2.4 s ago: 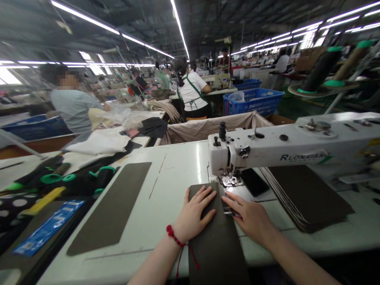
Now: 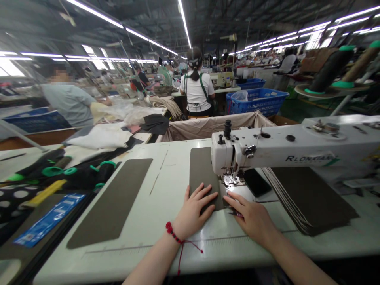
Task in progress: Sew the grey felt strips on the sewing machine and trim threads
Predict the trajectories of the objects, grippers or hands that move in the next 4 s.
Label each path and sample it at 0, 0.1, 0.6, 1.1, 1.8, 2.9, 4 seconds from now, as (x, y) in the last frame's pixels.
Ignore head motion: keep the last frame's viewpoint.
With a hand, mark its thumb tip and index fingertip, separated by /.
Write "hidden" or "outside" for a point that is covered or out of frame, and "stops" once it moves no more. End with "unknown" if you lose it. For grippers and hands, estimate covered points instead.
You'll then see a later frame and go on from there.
grey felt strip: (205, 174) (204, 172) (202, 162) (201, 161) (202, 162) (196, 249) (211, 249)
small thread snips: (236, 214) (236, 214) (237, 215) (236, 215) (236, 214) (296, 268) (282, 273)
left hand: (212, 206)/(219, 194) (213, 207)/(218, 193) (213, 204)/(215, 187) (214, 204)/(213, 185) (214, 204)/(211, 184) (172, 250)/(198, 239) (263, 262)/(268, 270)
right hand: (239, 213)/(225, 197) (239, 214)/(225, 198) (239, 213)/(225, 198) (239, 213)/(225, 199) (239, 212)/(225, 198) (287, 264)/(279, 270) (283, 280)/outside

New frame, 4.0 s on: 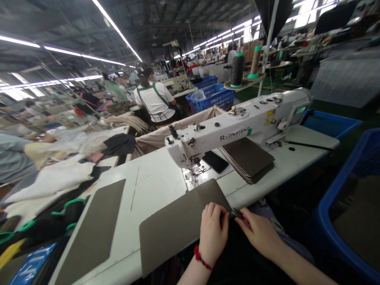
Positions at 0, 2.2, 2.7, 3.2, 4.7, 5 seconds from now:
grey felt strip: (183, 222) (94, 228) stops
grey felt strip: (249, 156) (249, 156) (249, 157) (203, 232) (191, 213) (191, 213)
small thread snips: (239, 215) hidden (257, 180) hidden (204, 190) (203, 190)
left hand: (224, 214)/(227, 217) (91, 261)/(106, 245) (119, 249)/(126, 233) (207, 230)/(209, 206) (188, 205)/(190, 189) (187, 205)/(189, 189)

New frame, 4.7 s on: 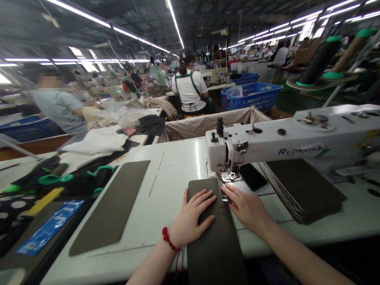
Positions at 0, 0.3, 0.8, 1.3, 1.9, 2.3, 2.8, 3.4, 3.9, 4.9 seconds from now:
grey felt strip: (213, 226) (211, 225) (212, 217) (210, 205) (207, 187) (204, 176) (198, 164) (198, 158) stops

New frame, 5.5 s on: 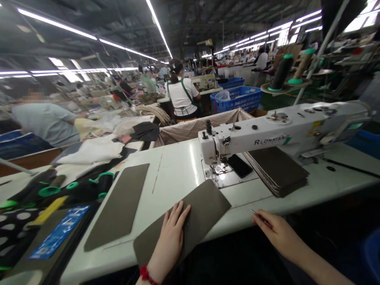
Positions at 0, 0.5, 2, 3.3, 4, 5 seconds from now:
grey felt strip: (183, 222) (201, 213) (215, 212) (123, 199) (121, 202) (121, 202)
grey felt strip: (279, 166) (279, 166) (279, 166) (279, 167) (225, 231) (211, 208)
small thread snips: (263, 220) (265, 233) (264, 204) (286, 196) hidden (224, 190)
left hand: (176, 226)/(189, 206) (194, 214)/(209, 200) (168, 235)/(178, 225) (127, 229)/(130, 215) (228, 231)/(233, 208) (207, 201)/(211, 186)
right hand: (255, 218)/(253, 223) (264, 236)/(264, 239) (256, 206)/(253, 208) (284, 192)/(278, 176) outside (225, 188)/(215, 179)

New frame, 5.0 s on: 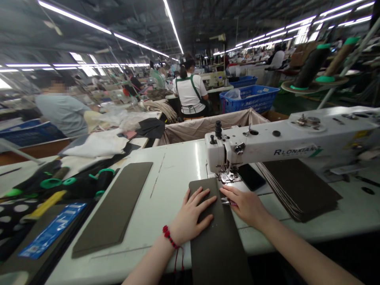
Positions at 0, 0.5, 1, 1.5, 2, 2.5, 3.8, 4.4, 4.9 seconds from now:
grey felt strip: (215, 226) (213, 223) (212, 222) (211, 223) (209, 211) (207, 196) (197, 164) stops
left hand: (210, 216)/(217, 198) (209, 216)/(217, 202) (208, 213)/(216, 201) (207, 211)/(215, 200) (208, 212)/(215, 200) (213, 221)/(216, 200) (211, 201)/(211, 184) (211, 197)/(210, 180) (211, 197)/(211, 180)

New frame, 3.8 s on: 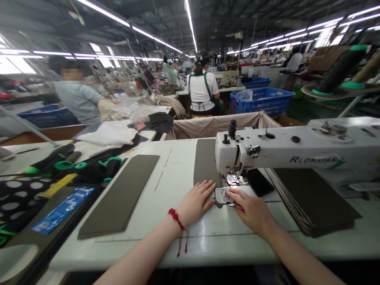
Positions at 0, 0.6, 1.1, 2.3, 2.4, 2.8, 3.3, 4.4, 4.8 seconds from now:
grey felt strip: (206, 162) (206, 160) (206, 159) (188, 232) (197, 231) (207, 225) stops
small thread snips: (237, 207) (237, 206) (237, 206) (301, 267) (292, 262) outside (271, 267) (271, 264) (284, 270)
left hand: (215, 201)/(217, 185) (215, 197)/(216, 180) (215, 197)/(217, 180) (185, 235)/(197, 228) (195, 232)/(206, 227) (203, 226)/(215, 222) (209, 240)/(217, 223) unknown
right hand: (239, 205)/(227, 193) (238, 205)/(226, 193) (239, 205)/(227, 192) (287, 259)/(282, 263) (288, 267)/(285, 269) outside (273, 276)/(275, 281) (268, 272)/(272, 281) (281, 276)/outside

